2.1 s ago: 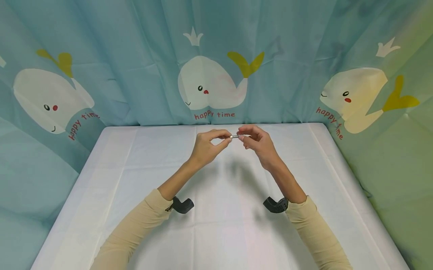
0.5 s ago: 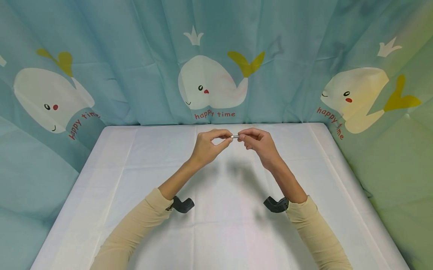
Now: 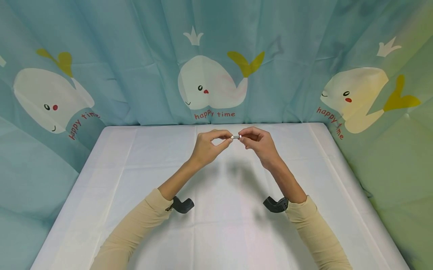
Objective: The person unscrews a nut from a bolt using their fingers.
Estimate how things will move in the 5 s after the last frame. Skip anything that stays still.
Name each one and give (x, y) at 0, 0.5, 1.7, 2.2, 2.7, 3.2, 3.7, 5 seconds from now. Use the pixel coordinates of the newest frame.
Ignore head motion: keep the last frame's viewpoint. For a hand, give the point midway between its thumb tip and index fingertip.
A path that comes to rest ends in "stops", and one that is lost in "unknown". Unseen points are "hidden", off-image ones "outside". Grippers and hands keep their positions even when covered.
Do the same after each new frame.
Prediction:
silver metal bolt: (235, 137) (235, 137) (231, 139) (227, 152) (224, 160) (223, 166) stops
small metal nut: (240, 137) (240, 137) (240, 139) (242, 151) (242, 160) (241, 166) (239, 167) (237, 166)
left hand: (232, 139) (231, 139) (228, 141) (224, 153) (221, 161) (221, 166) stops
right hand: (240, 137) (239, 138) (240, 141) (241, 151) (242, 161) (242, 167) (240, 169) (237, 168)

